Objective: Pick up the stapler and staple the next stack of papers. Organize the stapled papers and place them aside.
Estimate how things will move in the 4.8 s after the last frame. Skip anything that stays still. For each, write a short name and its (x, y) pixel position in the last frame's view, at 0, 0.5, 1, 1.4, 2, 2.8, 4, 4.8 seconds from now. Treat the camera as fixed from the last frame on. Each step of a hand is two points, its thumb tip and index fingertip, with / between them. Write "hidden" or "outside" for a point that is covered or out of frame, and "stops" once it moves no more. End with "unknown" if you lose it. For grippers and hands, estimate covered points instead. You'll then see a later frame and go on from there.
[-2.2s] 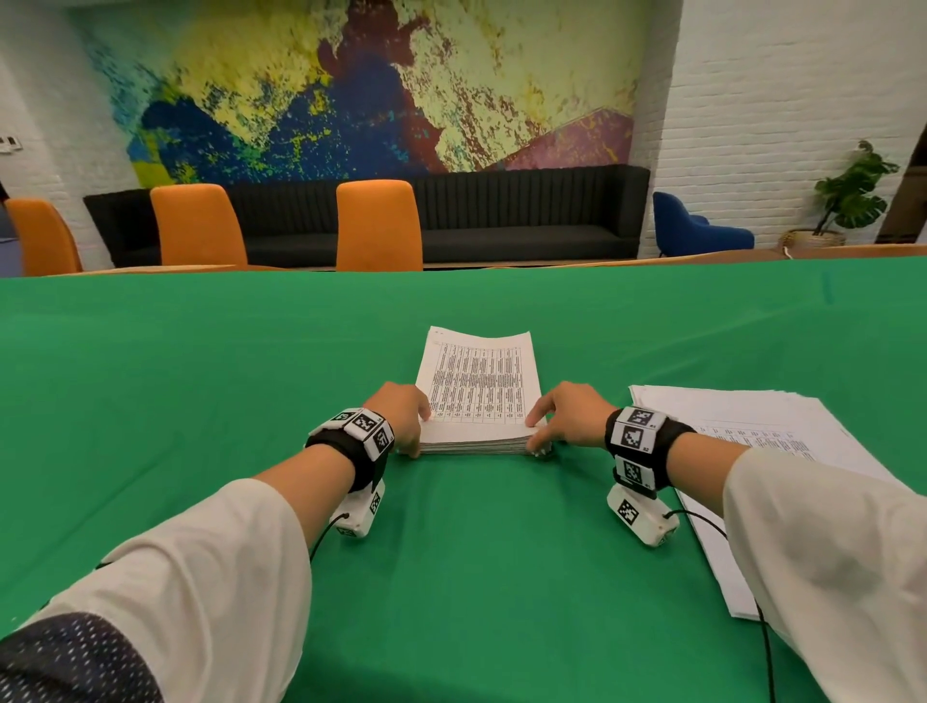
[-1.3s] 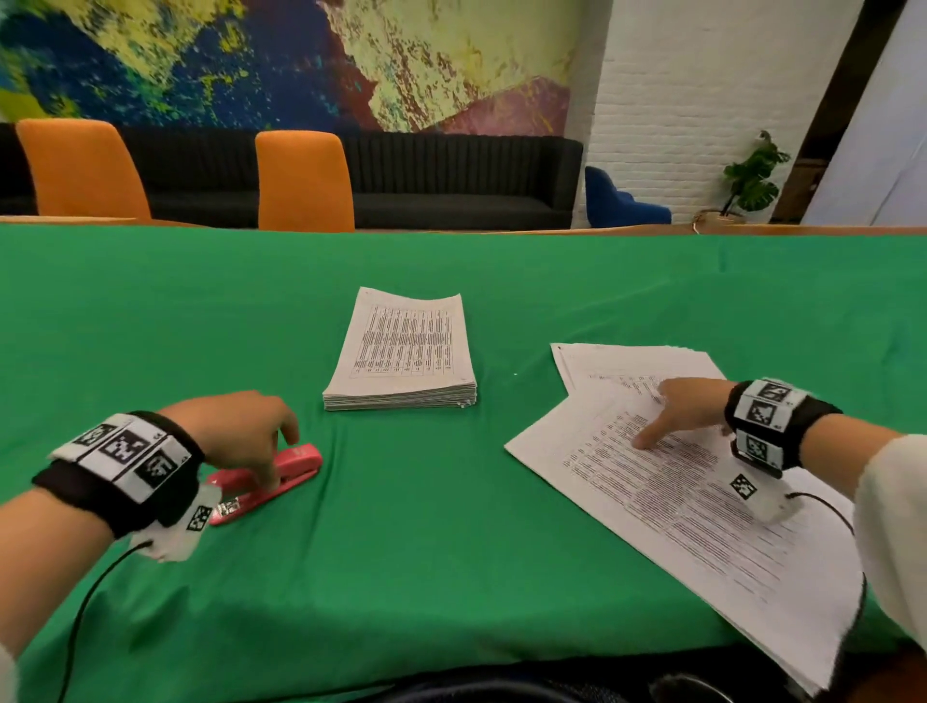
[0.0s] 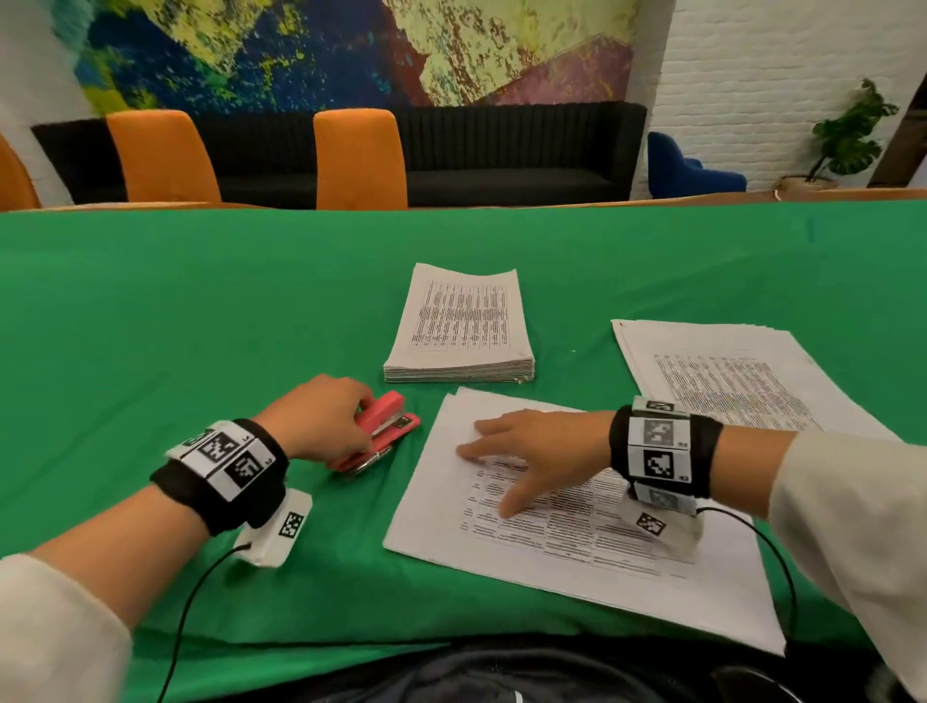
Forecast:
red stapler: (377, 432) (483, 412) (484, 428) (478, 439) (479, 369) (366, 435) (377, 429) (377, 429)
set of printed sheets: (572, 515) (587, 498) stops
left hand: (366, 443)/(366, 424) (480, 429)/(478, 397) (480, 433)/(477, 412) (462, 441)/(473, 422) (498, 361)/(458, 361) (384, 428)/(353, 428) (512, 523)/(517, 459) (493, 524)/(513, 454)
right hand: (498, 510)/(459, 445) (544, 509)/(534, 427) (569, 506)/(543, 408) (569, 508)/(541, 408) (500, 380)/(478, 397) (633, 434)/(609, 425) outside (597, 428)/(587, 400)

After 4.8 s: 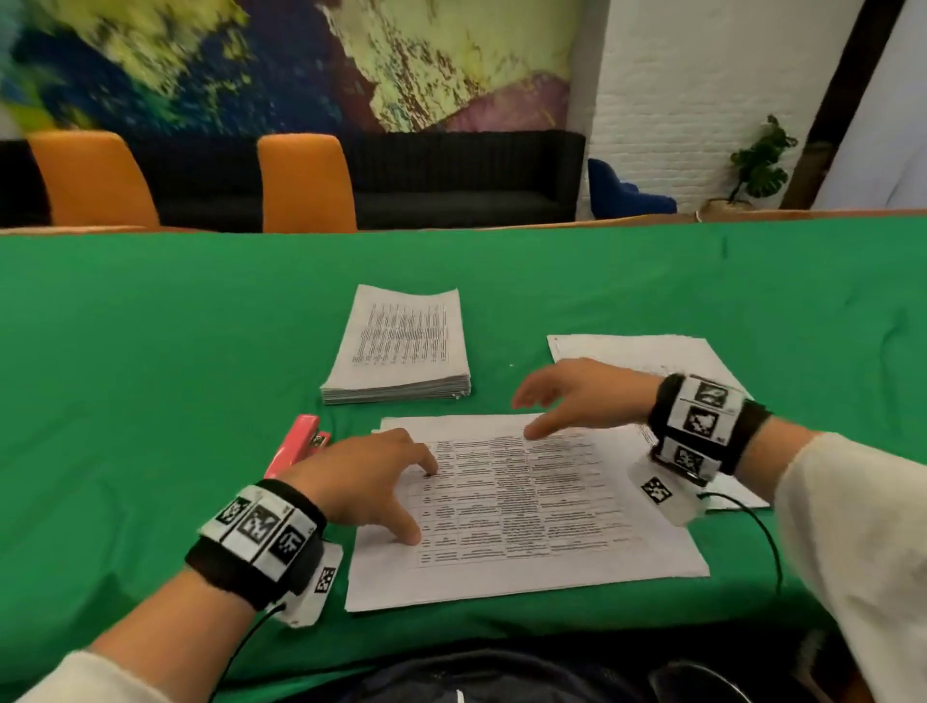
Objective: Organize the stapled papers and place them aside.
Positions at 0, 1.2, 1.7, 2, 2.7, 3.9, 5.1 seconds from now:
set of printed sheets: (519, 503) (424, 296) (410, 333) (405, 294) (411, 309) (409, 326) (401, 325)
left hand: (423, 537)/(445, 467) (330, 275)/(331, 256) (344, 315)/(329, 279) (322, 244)/(290, 204) (334, 259)/(325, 215) (340, 304)/(335, 272) (308, 212)/(289, 143)
right hand: (521, 436)/(514, 410) (506, 295)/(500, 282) (468, 305)/(471, 288) (473, 225)/(485, 201) (474, 238)/(469, 224) (481, 279)/(475, 267) (505, 155)/(502, 148)

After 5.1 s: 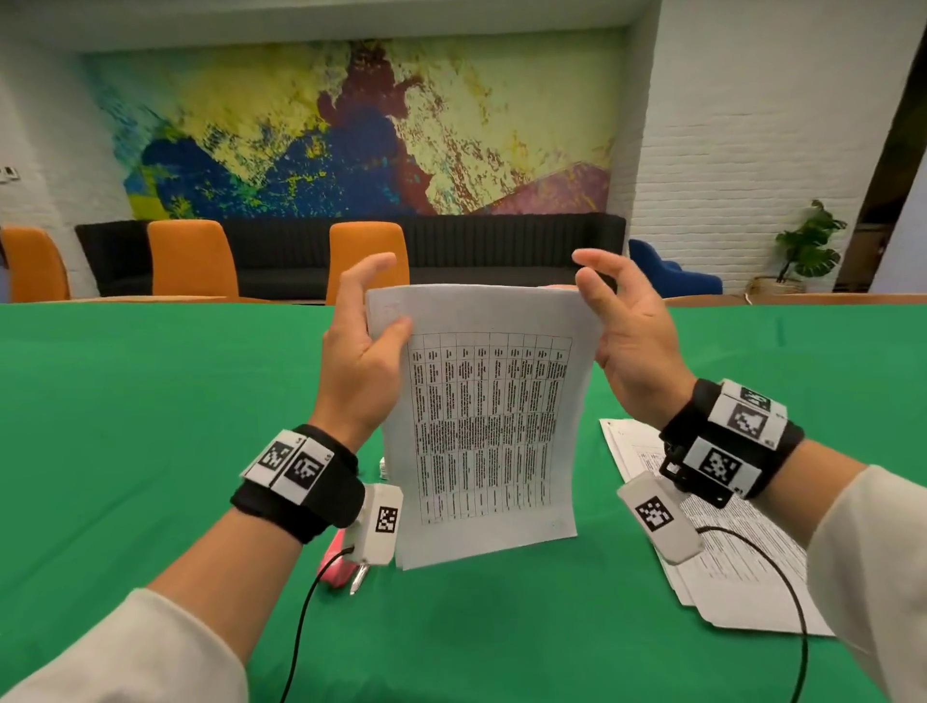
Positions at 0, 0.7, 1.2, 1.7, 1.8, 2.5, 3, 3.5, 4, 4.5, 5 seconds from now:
set of printed sheets: (482, 425) (493, 417) (485, 422) (484, 424) (485, 422) (484, 405) (475, 416) (475, 422) (477, 424) (480, 426) (485, 421)
left hand: (400, 317)/(392, 263) (427, 354)/(428, 327) (423, 405)/(416, 380) (424, 427)/(418, 401) (424, 413)/(419, 388) (419, 374)/(413, 352) (411, 380)/(402, 351) (404, 387)/(400, 362) (411, 377)/(418, 362) (418, 366)/(428, 359) (441, 352)/(435, 334)
right hand: (577, 274)/(572, 264) (552, 328)/(547, 321) (534, 397)/(531, 385) (531, 426)/(527, 418) (533, 404)/(530, 397) (531, 367)/(528, 352) (522, 374)/(519, 358) (520, 385)/(517, 364) (528, 367)/(519, 358) (529, 352)/(519, 350) (580, 298)/(534, 321)

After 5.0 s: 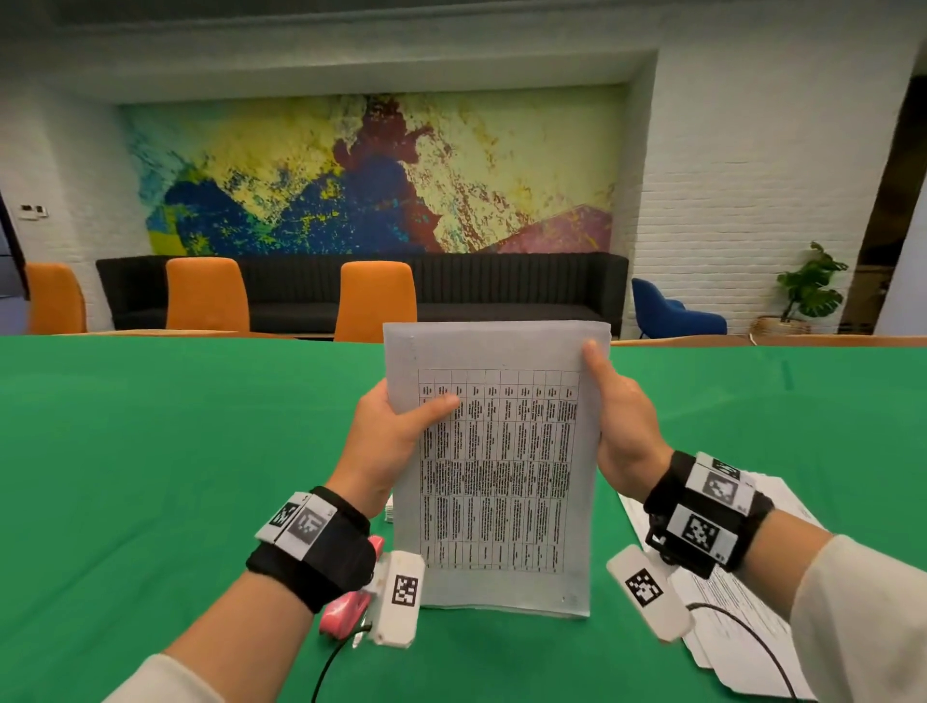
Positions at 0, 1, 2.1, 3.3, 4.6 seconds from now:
red stapler: (352, 591) (352, 591) (359, 567) (442, 419) (329, 592)
set of printed sheets: (494, 468) (496, 472) (517, 602) (519, 600) (544, 528)
left hand: (451, 399)/(445, 381) (454, 420)/(448, 401) (365, 577)/(345, 562) (456, 407)/(445, 429) (379, 548)/(344, 569)
right hand: (587, 348)/(542, 369) (545, 417)/(536, 407) (545, 540)/(538, 538) (547, 533)/(539, 533) (592, 468)/(577, 461)

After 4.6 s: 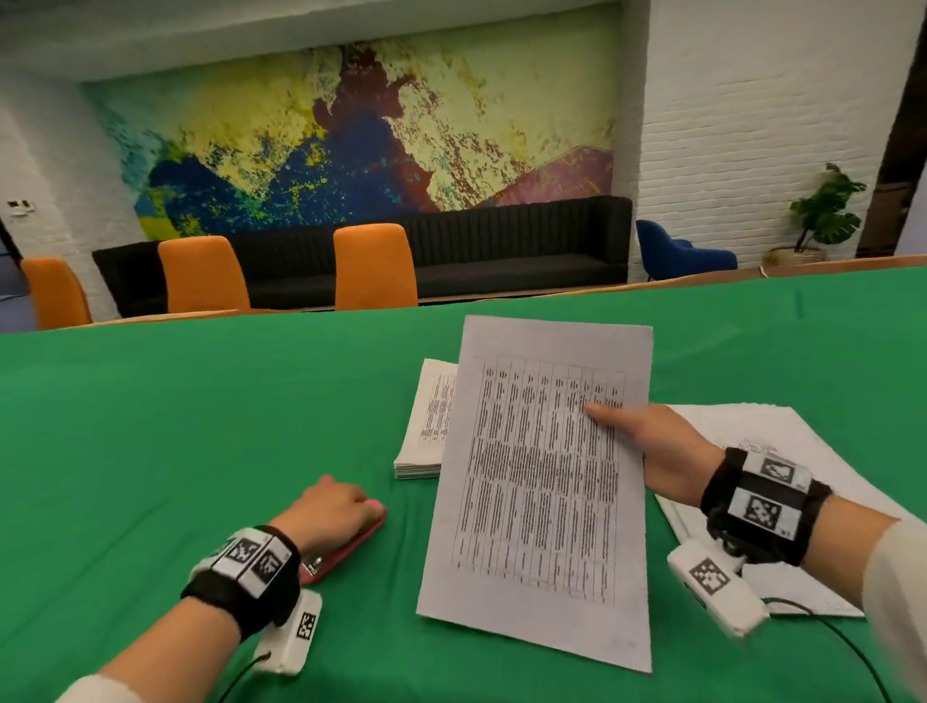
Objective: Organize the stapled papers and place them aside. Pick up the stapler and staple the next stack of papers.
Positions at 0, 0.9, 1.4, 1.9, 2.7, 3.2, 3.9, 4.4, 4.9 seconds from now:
red stapler: (342, 546) (344, 525) (344, 525) (344, 525) (344, 525) (344, 525) (338, 553) (374, 553) (394, 542)
set of printed sheets: (543, 471) (459, 385) (465, 407) stops
set of printed sheets: (753, 464) (753, 464) (753, 464) (753, 464) (775, 563) (775, 583) (600, 592) (590, 590) (590, 589)
left hand: (388, 503)/(356, 525) (402, 408)/(406, 415) (438, 439)/(415, 410) (416, 469)/(423, 442) (494, 472)/(489, 457) (595, 544)/(570, 504) (408, 520)/(391, 490) (350, 525)/(385, 526) (391, 550)/(393, 533)
right hand: (591, 410)/(577, 405) (510, 427)/(517, 410) (506, 428)/(514, 412) (508, 465)/(515, 447) (696, 570)/(657, 504) (727, 537)/(733, 491) (501, 602)/(483, 528) (489, 606)/(464, 547) (515, 609)/(501, 507)

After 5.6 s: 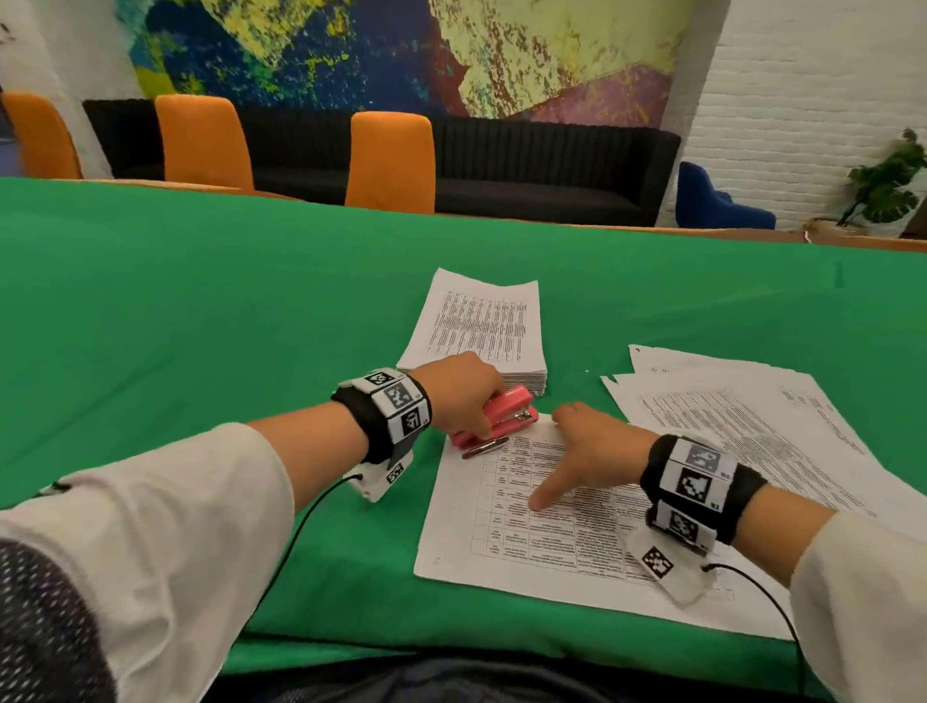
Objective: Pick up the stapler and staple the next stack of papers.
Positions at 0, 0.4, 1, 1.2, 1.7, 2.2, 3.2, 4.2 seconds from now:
red stapler: (495, 417) (509, 433) (499, 443) (497, 443) (437, 409) (489, 381) (404, 425) (404, 425)
left hand: (494, 426)/(492, 406) (501, 434)/(512, 416) (488, 438)/(507, 425) (486, 437)/(506, 426) (442, 422)/(440, 392) (519, 363)/(477, 378) (524, 538)/(532, 477) (514, 551)/(527, 476)
right hand: (528, 509)/(552, 433) (535, 514)/(547, 457) (535, 520)/(545, 452) (533, 519)/(544, 453) (526, 501)/(541, 442) (501, 381)/(480, 391) outside (823, 693)/(758, 682)

